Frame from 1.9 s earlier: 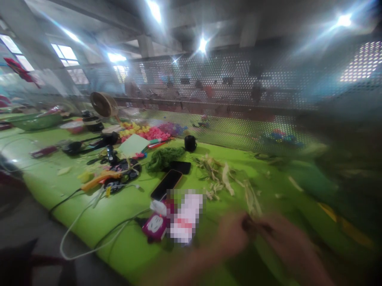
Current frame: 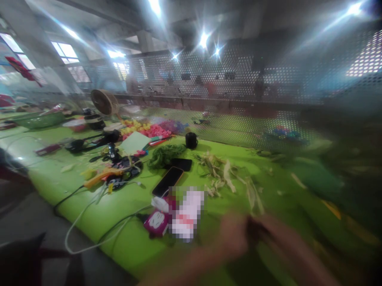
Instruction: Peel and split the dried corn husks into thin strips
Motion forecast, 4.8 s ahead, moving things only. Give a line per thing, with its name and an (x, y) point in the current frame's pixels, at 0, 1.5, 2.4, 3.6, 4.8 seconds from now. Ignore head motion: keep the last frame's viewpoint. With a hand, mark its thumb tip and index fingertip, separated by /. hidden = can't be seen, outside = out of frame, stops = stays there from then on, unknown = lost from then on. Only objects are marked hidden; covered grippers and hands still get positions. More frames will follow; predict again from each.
right hand: (259, 230)/(250, 229) (258, 217)/(254, 212) (250, 231)/(249, 235) (261, 216)/(258, 213) (265, 216)/(264, 225)

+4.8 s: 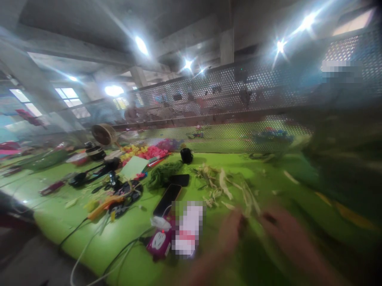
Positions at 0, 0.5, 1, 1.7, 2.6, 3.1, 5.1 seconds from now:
left hand: (237, 209)/(246, 221) (244, 212)/(250, 223) (259, 229)/(260, 240) (261, 242)/(265, 249) (255, 218)/(255, 231) (248, 212)/(252, 213) unknown
right hand: (259, 217)/(260, 227) (257, 211)/(254, 218) unknown

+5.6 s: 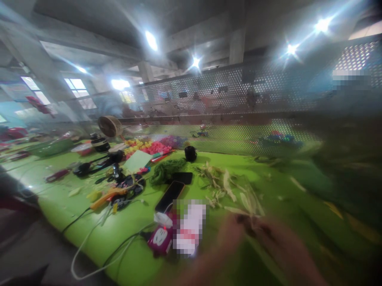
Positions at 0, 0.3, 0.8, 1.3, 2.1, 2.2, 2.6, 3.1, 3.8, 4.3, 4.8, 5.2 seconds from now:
pale green husk strip bundle: (251, 207) (251, 208) (255, 209) (257, 212) (255, 206) (256, 207) (259, 209) (256, 208) (254, 207) (255, 207) (254, 204) (256, 208)
left hand: (255, 221)/(257, 227) (253, 217)/(258, 222) (253, 218)/(257, 225) (260, 227)/(266, 232) (263, 234)/(271, 244) (263, 236)/(271, 247) (263, 231)/(270, 236) (262, 222)/(259, 223) (263, 223)/(257, 216) (256, 218)/(253, 219) (258, 223)/(253, 222) (263, 225)/(260, 225)
right hand: (256, 229)/(254, 235) (263, 221)/(257, 213) (269, 217)/(268, 222) (267, 216)/(266, 220) (264, 221)/(262, 224) (265, 220)/(264, 223) (272, 212)/(269, 206) (262, 217)/(264, 227) (261, 228)/(254, 224) (262, 229)/(255, 226) (261, 230)/(256, 227) (265, 221)/(264, 225)

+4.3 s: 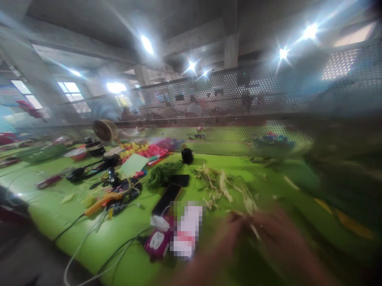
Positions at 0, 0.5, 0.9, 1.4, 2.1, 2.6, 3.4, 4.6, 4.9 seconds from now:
left hand: (250, 217)/(248, 219) (253, 222)/(248, 221) (258, 224)/(255, 224) (251, 223)/(250, 220) (258, 234)/(258, 226) (252, 216)/(258, 223) (264, 245)/(262, 227) (253, 225)/(254, 226) (249, 220)/(250, 222)
right hand: (257, 228)/(250, 225) (256, 229)/(251, 226) (259, 220)/(259, 224) (256, 218)/(258, 223) (268, 212)/(269, 218) (269, 214)/(270, 221) (270, 213)/(271, 219) (264, 214)/(262, 221) (261, 216)/(259, 218)

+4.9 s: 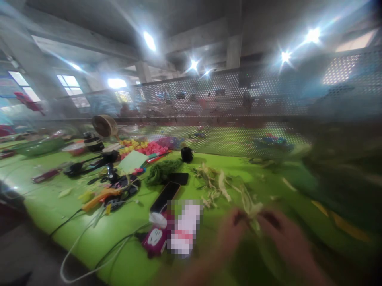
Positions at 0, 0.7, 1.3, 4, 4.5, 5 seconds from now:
right hand: (259, 216)/(257, 217) (257, 218)/(259, 219) (264, 215)/(265, 220) (207, 242)/(198, 243) (210, 233)/(203, 232) (262, 203)/(262, 204)

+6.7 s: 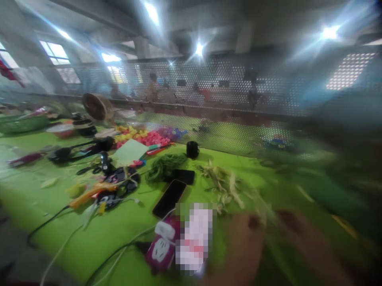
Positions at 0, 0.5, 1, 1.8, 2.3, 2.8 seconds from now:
pale green husk strip bundle: (263, 209) (248, 203) (250, 202) (244, 197) (251, 199) (248, 199)
right hand: (279, 218)/(277, 216) (276, 219)/(268, 216) unknown

